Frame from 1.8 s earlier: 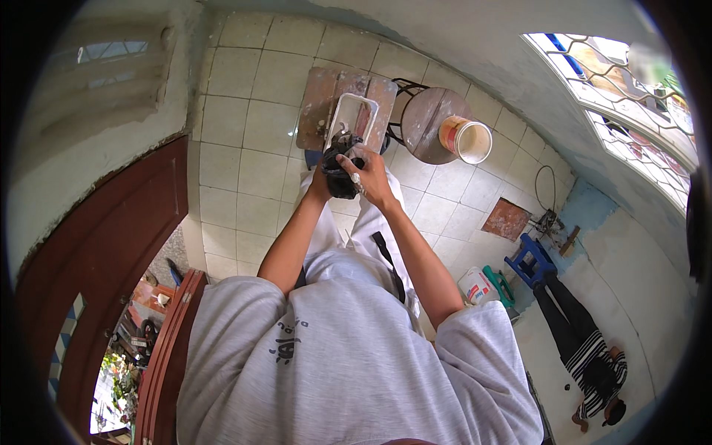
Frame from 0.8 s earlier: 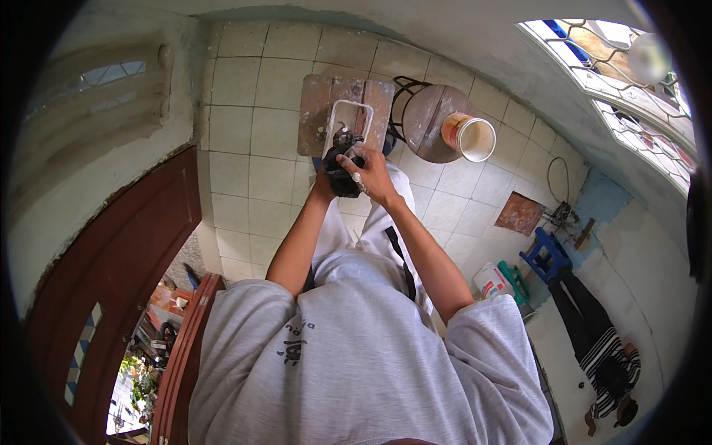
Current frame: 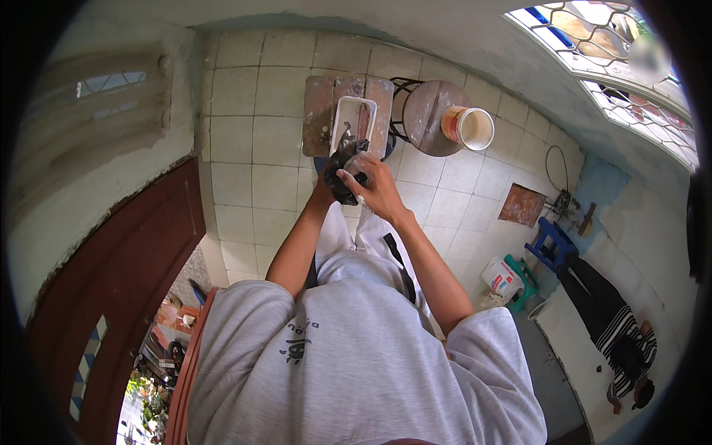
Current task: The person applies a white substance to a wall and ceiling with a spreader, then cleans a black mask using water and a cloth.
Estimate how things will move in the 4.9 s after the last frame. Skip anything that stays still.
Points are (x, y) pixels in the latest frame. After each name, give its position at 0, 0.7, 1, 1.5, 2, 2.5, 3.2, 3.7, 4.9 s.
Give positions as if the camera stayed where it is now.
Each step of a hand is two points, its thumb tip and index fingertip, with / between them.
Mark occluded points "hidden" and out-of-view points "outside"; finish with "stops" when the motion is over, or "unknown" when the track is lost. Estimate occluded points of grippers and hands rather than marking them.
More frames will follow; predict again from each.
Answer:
black plastic bag: (344, 172) (341, 190) (340, 192) (337, 189) (335, 188) (332, 188) (333, 186) (334, 187) (341, 186)
left hand: (346, 160)/(357, 151) (338, 173)/(351, 169) (341, 176)/(354, 172) unknown
right hand: (342, 175)/(353, 173) (340, 199)/(351, 199) (338, 197)/(349, 199) (335, 193)/(344, 195) (332, 190)/(344, 193) (328, 191)/(340, 193) (328, 191)/(342, 194) (329, 193)/(340, 195) (345, 205)/(357, 204)

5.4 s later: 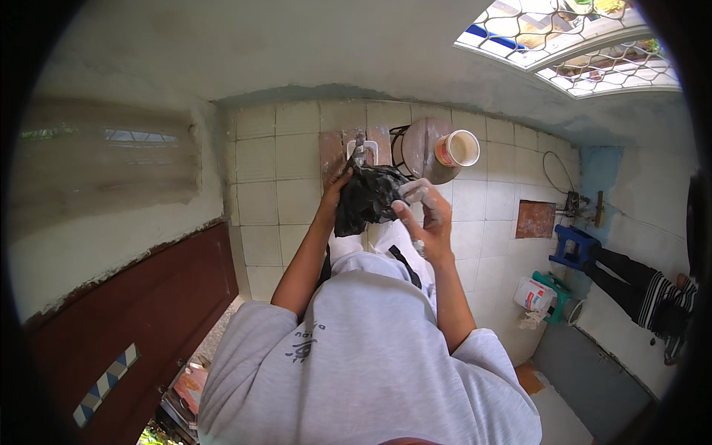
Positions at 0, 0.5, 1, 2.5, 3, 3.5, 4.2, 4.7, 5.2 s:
black plastic bag: (368, 197) (390, 194) (398, 190) (445, 158) (442, 146) (445, 159) (436, 160) stops
left hand: (352, 169)/(358, 164) (350, 164)/(354, 147) (354, 164)/(359, 146) (425, 136)/(428, 140) (425, 132)/(428, 134) (437, 161)/(431, 160) (443, 163)/(436, 162) (446, 161)/(439, 158) unknown
right hand: (394, 206)/(407, 207) (452, 201)/(447, 190) (448, 190)/(450, 197) (460, 175)/(458, 175) (455, 152)/(457, 148) (468, 161)/(468, 159) (451, 155)/(451, 155) (466, 162)/(467, 159) (466, 160)/(466, 160)

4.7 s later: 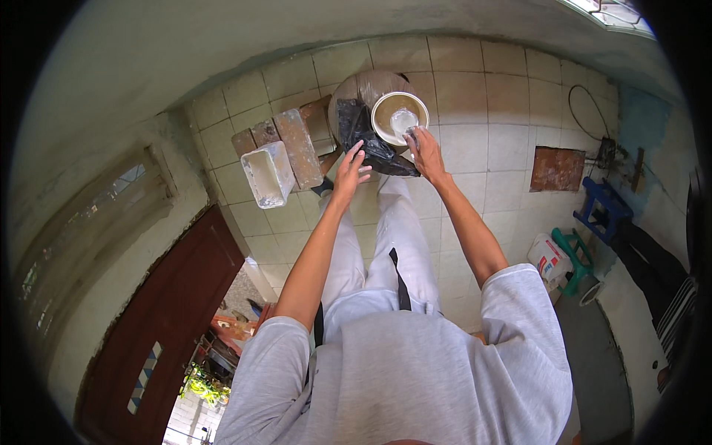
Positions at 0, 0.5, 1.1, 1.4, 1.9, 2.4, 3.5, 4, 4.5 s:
clear plastic measuring cup: (404, 121) (396, 132) (403, 135) (363, 160) (267, 209) stops
right hand: (407, 138)/(412, 130) (399, 141)/(404, 138) (406, 156)/(412, 148) (369, 185)/(373, 174) (275, 224)/(279, 213) (270, 225)/(275, 216) stops

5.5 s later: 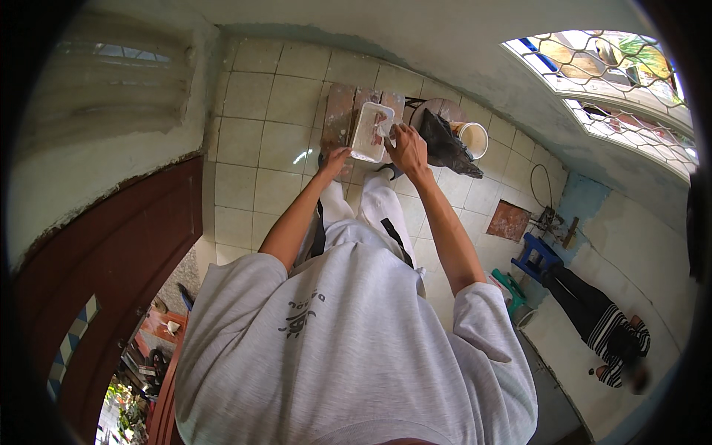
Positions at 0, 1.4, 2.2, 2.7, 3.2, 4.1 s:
clear plastic measuring cup: (385, 129) (379, 157) (383, 132) (410, 150) (480, 143) (480, 143)
left hand: (350, 151)/(353, 149) (352, 150)/(353, 150) (351, 149)/(353, 149) (382, 157)/(384, 156) (469, 148)/(465, 147) (414, 157)/(410, 156)
right hand: (388, 141)/(395, 135) (379, 167)/(384, 161) (383, 142)/(390, 135) (410, 167)/(414, 160) (475, 156)/(478, 151) (447, 165)/(450, 156)

